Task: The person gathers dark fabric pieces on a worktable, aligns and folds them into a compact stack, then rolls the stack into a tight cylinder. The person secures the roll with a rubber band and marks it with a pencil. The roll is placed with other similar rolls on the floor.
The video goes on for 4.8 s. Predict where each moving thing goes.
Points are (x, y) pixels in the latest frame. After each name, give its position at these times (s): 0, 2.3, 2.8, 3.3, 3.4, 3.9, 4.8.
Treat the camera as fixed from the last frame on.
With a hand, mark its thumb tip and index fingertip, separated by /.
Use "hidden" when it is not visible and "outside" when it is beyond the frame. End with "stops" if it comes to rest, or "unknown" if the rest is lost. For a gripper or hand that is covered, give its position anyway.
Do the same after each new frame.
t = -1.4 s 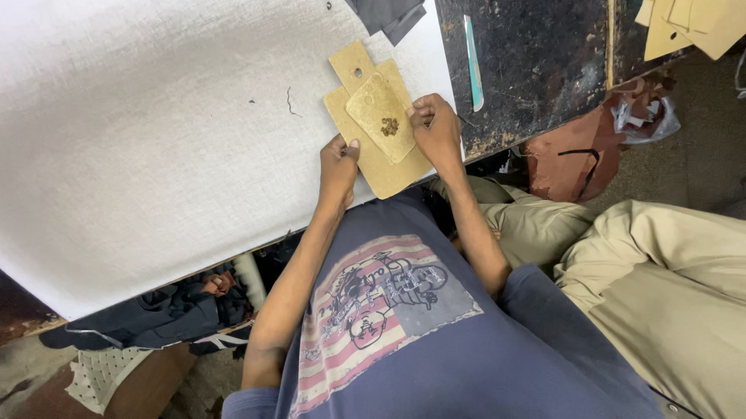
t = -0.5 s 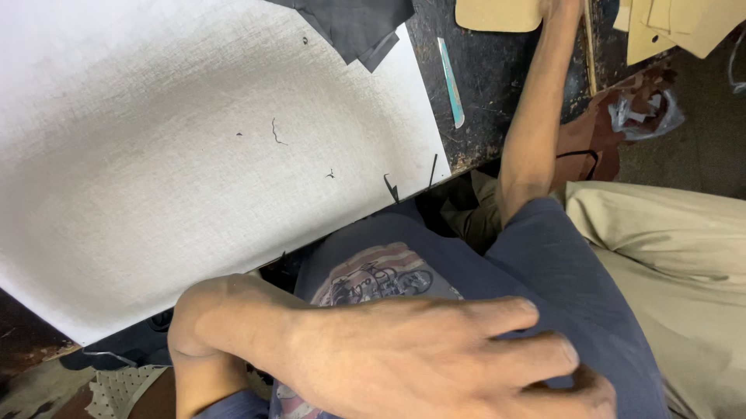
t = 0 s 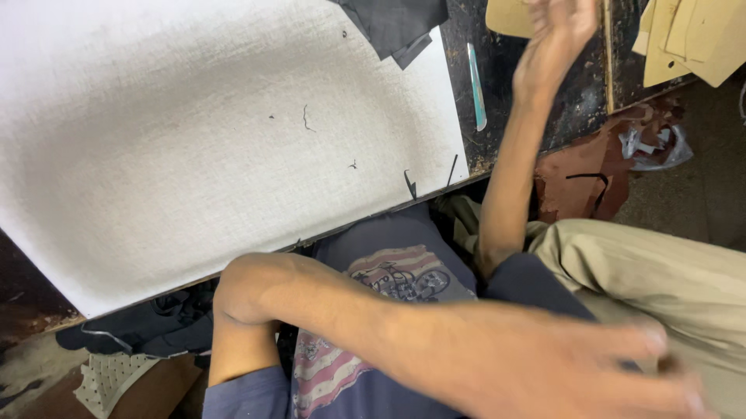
pile of dark fabric cut pieces: hidden outside outside (176, 105) (110, 157) (105, 245) (66, 221)
large dark grey fabric panel: hidden hidden hidden hidden hidden (149, 203) (128, 194)
left hand: (595, 379)/(658, 371) outside outside (126, 219)/(102, 146) (64, 257)/outside (82, 288)/(57, 282) (84, 262)/(77, 272)
right hand: (566, 10)/outside outside outside (172, 112)/(155, 63) (123, 166)/(102, 114) (143, 359)/(112, 361) outside

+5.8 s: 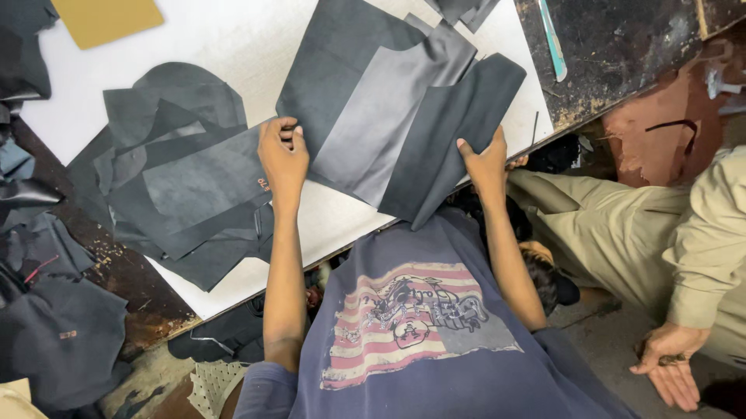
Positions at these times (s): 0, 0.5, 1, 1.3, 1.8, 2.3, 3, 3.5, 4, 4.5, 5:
small bunch of shiny black fabric pieces: (464, 9) (464, 9) (464, 9) (464, 9) (464, 9) (464, 9) (464, 9) (464, 9) outside outside outside
large dark grey fabric panel: (390, 111) (402, 117) (451, 122) (448, 123) (465, 141) (397, 142) (327, 100) (340, 100) (325, 90) stops
left hand: (298, 127)/(294, 121) (368, 127)/(356, 119) (439, 153)/(439, 136) (352, 101)/(333, 86) (373, 110)/(358, 89) (197, 278)/(161, 276) (183, 274)/(153, 271) (302, 148)/(292, 159) (326, 182)/(303, 177) (337, 152)/(298, 137) (336, 154)/(296, 142)
right hand: (463, 139)/(488, 115) (424, 148)/(443, 133) (509, 173)/(512, 163) (532, 158)/(534, 150) (542, 202)/(557, 168) (523, 174)/(531, 136) (392, 153)/(401, 145) (412, 76)/(416, 34) outside outside outside

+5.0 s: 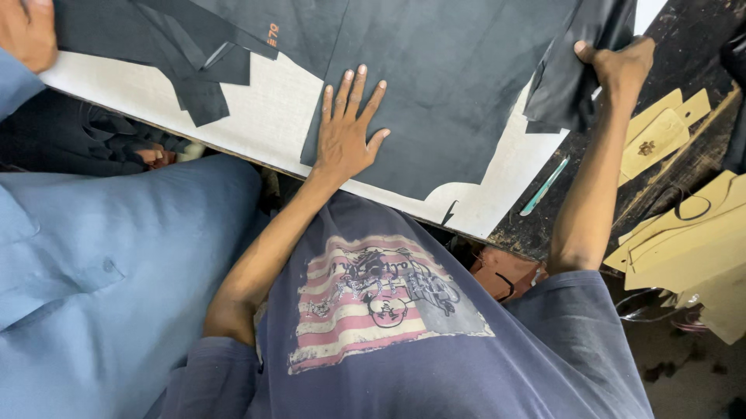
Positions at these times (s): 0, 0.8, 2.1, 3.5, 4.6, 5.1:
small bunch of shiny black fabric pieces: (577, 68) (628, 75) (412, 116) stops
small dark fabric panel: hidden hidden hidden outside (476, 134) (476, 134)
left hand: (388, 131)/(379, 81) (371, 124)/(359, 82) outside outside (419, 143)/(421, 118) (527, 207)/(619, 167)
right hand: (578, 45)/(625, 46) (619, 84)/(639, 59) (381, 111)/(385, 87) (454, 174)/(466, 161) (485, 157)/(530, 155) (446, 133)/(482, 115)

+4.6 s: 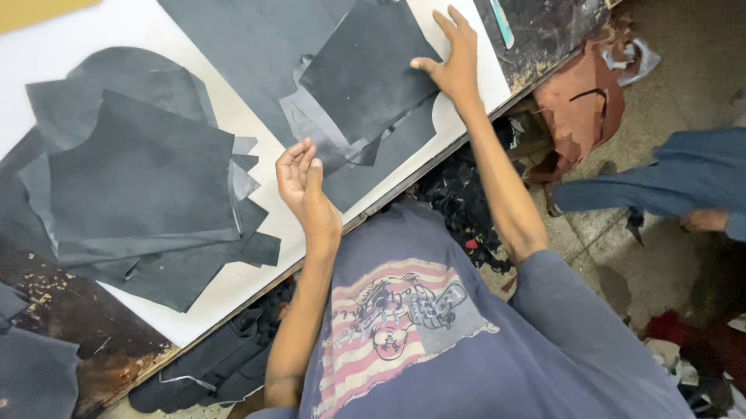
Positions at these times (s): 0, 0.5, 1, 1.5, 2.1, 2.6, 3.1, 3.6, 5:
folded dark fabric panels with curved edge: (140, 175) (140, 175) (140, 175) (140, 175) (129, 148) (372, 32) outside (347, 63) (30, 87)
dark rectangular fabric pieces: hidden hidden hidden hidden hidden (138, 175) (114, 194) (68, 232) (329, 96)
left hand: (320, 150)/(305, 133) (187, 277)/(251, 135) (118, 282)/(171, 131) (149, 228)/(130, 228) (117, 201)/(115, 209) (95, 245)/(80, 248) (54, 248)/(50, 255) (24, 268)/(43, 276) (281, 135)/(270, 141)
right hand: (411, 60)/(437, 8) (355, 96)/(359, 50) (347, 100)/(339, 65) (188, 196)/(162, 156) (165, 214)/(142, 173) (425, 5)/outside (420, 42)/(379, 26) (375, 138)/(346, 111) (374, 57)/(379, 48)

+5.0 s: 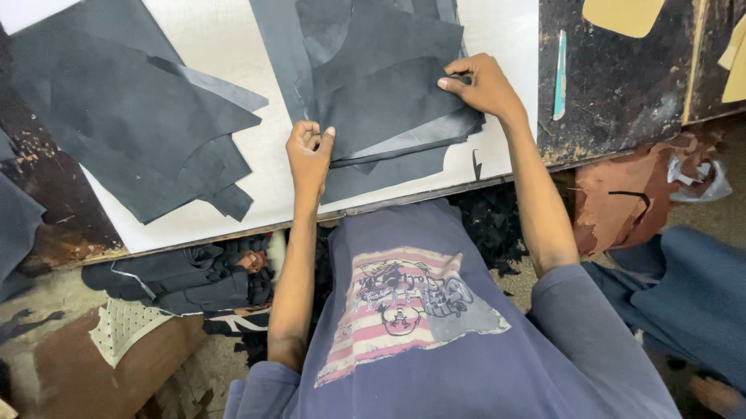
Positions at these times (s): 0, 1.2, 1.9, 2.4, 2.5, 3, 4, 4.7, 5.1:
pile of dark fabric cut pieces: (140, 111) (140, 111) (140, 111) (114, 136) (122, 132) (161, 157) stops
bunch of wide dark fabric panels: (128, 105) (128, 105) (128, 105) (113, 116) (108, 115) (385, 86) (370, 84) (378, 121) (438, 96)
left hand: (334, 126)/(323, 128) (199, 165)/(187, 158) (123, 179)/(99, 173) (175, 204)/(179, 195) (164, 217)/(195, 192) (317, 117)/(294, 73) (305, 159)/(285, 130) (369, 173)/(362, 144) (362, 177)/(359, 155)
right hand: (445, 83)/(453, 76) (360, 155)/(354, 124) (143, 94)/(133, 47) (114, 77)/(109, 46) (76, 77)/(66, 38) (417, 117)/(441, 97) (453, 110)/(440, 50) (474, 185)/(488, 143) outside

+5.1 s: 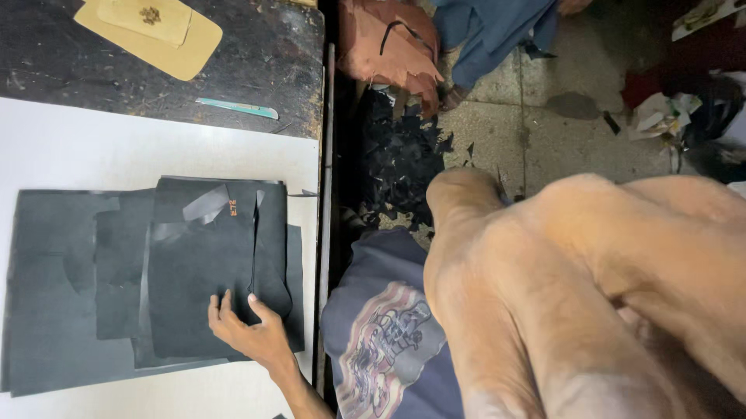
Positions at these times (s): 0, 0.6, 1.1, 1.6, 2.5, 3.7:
pile of dark fabric cut pieces: outside outside outside outside (179, 385) (209, 185)
left hand: (253, 299)/(231, 294) (259, 298)/(245, 291) (239, 316)/(228, 310) (211, 393)/(197, 398) outside (279, 249)/(275, 247)
right hand: (548, 326)/(577, 296) (691, 274)/(711, 270) (673, 262)/(702, 270) (261, 200)/(232, 213) (180, 395)/(145, 379) (245, 178)/(207, 206)

